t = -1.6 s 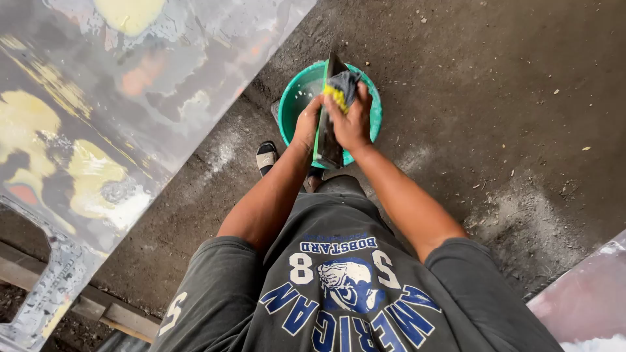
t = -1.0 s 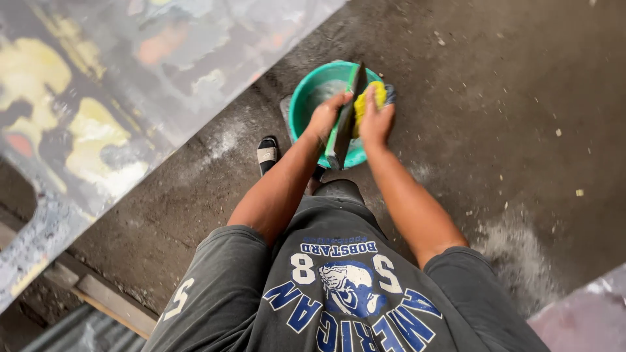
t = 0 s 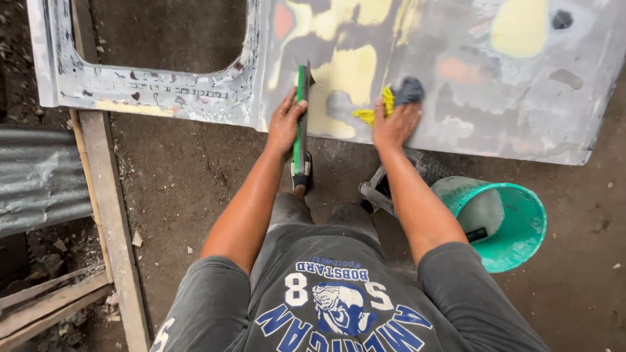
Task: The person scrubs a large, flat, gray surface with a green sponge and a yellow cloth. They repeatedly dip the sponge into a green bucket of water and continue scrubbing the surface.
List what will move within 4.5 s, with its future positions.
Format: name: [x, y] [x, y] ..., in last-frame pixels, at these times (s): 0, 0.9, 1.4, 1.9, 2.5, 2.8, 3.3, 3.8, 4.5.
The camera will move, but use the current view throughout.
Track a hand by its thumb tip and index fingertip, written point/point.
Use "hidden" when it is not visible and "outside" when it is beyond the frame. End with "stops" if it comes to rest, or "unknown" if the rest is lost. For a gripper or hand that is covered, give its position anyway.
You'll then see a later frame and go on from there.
green sanding block (sponge): [301, 119] [285, 83] [308, 47] [302, 107] [302, 104] [317, 28] [319, 34] [309, 79] [317, 39]
yellow and gray cloth: [395, 98] [366, 37] stops
left hand: [304, 104]/[297, 89] [300, 96]/[289, 62] [326, 56]/[320, 20] [318, 120]/[318, 86] [319, 110]/[316, 75] [335, 40]/[329, 1] [338, 41]/[332, 1] [328, 88]/[324, 51] [336, 47]/[331, 5]
right hand: [379, 101]/[411, 91] [358, 43]/[382, 24] [351, 54]/[372, 38] [354, 55]/[372, 39] stops

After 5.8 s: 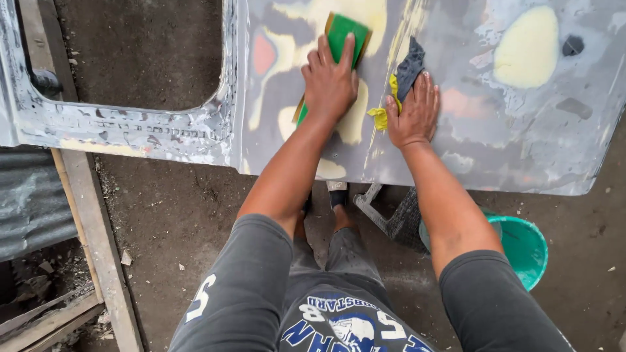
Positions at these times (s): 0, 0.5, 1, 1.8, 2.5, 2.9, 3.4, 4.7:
green sanding block (sponge): [335, 66] [328, 136] [324, 181] [329, 145] [329, 120] [321, 182] [331, 116] [334, 103]
left hand: [351, 82]/[347, 41] [345, 143]/[343, 108] [343, 185]/[340, 153] [347, 152]/[344, 118] [347, 125]/[342, 92] [339, 188]/[334, 159] [349, 125]/[346, 88] [349, 112]/[349, 71]
right hand: [388, 98]/[413, 77] [387, 92]/[409, 76] [384, 93]/[405, 77] [377, 98]/[397, 79] stops

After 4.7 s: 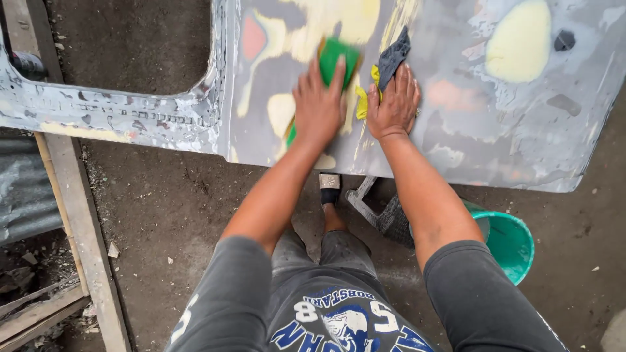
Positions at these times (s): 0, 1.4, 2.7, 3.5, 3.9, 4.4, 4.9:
green sanding block (sponge): [326, 90] [317, 137] [310, 157] [308, 152] [310, 119] [313, 68] [302, 110]
yellow and gray cloth: [386, 68] [389, 66] [381, 69] [378, 72] [377, 68] [363, 69] [363, 70]
left hand: [341, 100]/[341, 57] [332, 147]/[333, 111] [328, 166]/[329, 132] [326, 164]/[329, 131] [329, 130]/[329, 91] [334, 77]/[327, 35] [324, 114]/[319, 76]
right hand: [372, 88]/[392, 69] [373, 88]/[392, 70] [364, 92]/[384, 70] [359, 87]/[379, 72] [357, 86]/[377, 70] stops

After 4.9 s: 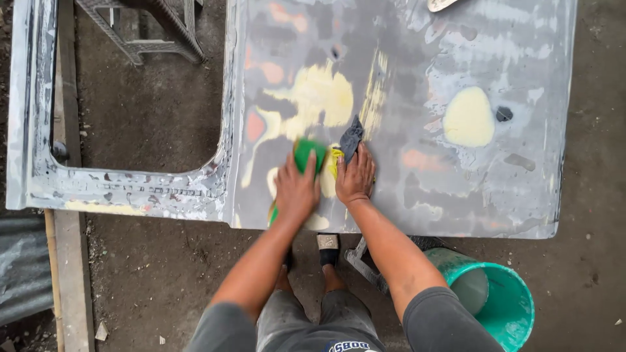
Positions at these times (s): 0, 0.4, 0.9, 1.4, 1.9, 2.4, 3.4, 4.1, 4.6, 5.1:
green sanding block (sponge): [298, 180] [299, 219] [305, 147] [306, 154] [306, 219] [305, 229] [303, 151] [306, 147] [290, 190] [284, 232]
left hand: [317, 182]/[311, 152] [318, 221]/[315, 192] [322, 152]/[315, 122] [322, 157]/[316, 127] [322, 227]/[321, 198] [321, 238]/[319, 209] [318, 160]/[312, 129] [321, 153]/[316, 124] [306, 195]/[303, 165] [301, 242]/[302, 213]

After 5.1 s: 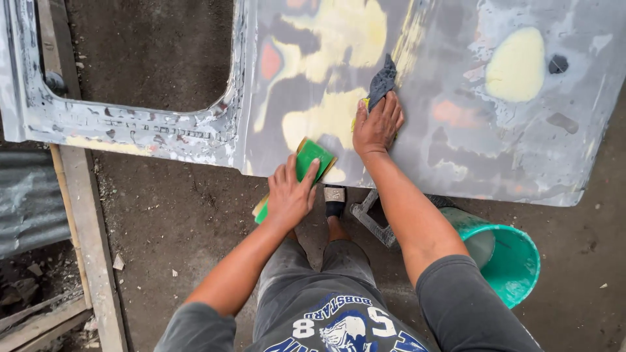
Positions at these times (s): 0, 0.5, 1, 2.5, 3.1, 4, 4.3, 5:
green sanding block (sponge): [296, 179] [311, 151] [309, 87] [298, 171] [302, 145] [306, 135] [302, 98] [300, 117]
left hand: [313, 190]/[317, 160] [328, 161]/[334, 129] [325, 96]/[324, 59] [314, 181]/[317, 148] [318, 154]/[322, 121] [322, 143]/[323, 110] [320, 108]/[316, 68] [317, 124]/[313, 87]

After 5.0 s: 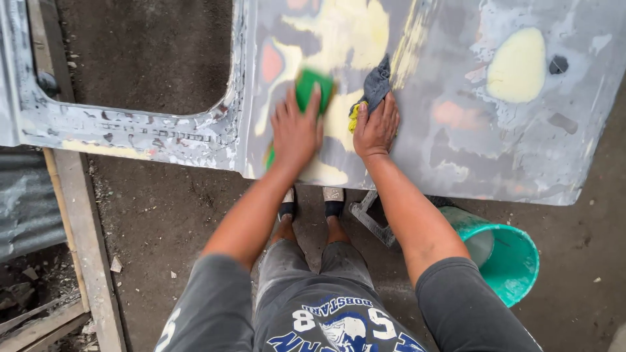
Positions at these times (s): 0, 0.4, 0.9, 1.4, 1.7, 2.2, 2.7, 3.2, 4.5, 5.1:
green sanding block (sponge): [302, 117] [299, 92] [298, 171] [291, 158] [288, 133] [270, 175] [272, 121] [278, 71] [264, 104] [260, 146]
yellow and gray cloth: [373, 90] [373, 91] [374, 91] [372, 91] [372, 88] [370, 88] [353, 84] [353, 85] [355, 86] [351, 83]
left hand: [319, 124]/[316, 87] [319, 97]/[313, 59] [315, 183]/[318, 152] [309, 164]/[307, 133] [307, 140]/[306, 108] [289, 175]/[284, 145] [290, 132]/[284, 94] [295, 76]/[284, 38] [285, 102]/[273, 69] [281, 148]/[273, 116]
right hand: [361, 107]/[382, 93] [362, 105]/[383, 91] [363, 105]/[383, 92] [359, 103]/[381, 91] [360, 105]/[380, 90] [350, 106]/[374, 88] [328, 112]/[354, 86] stops

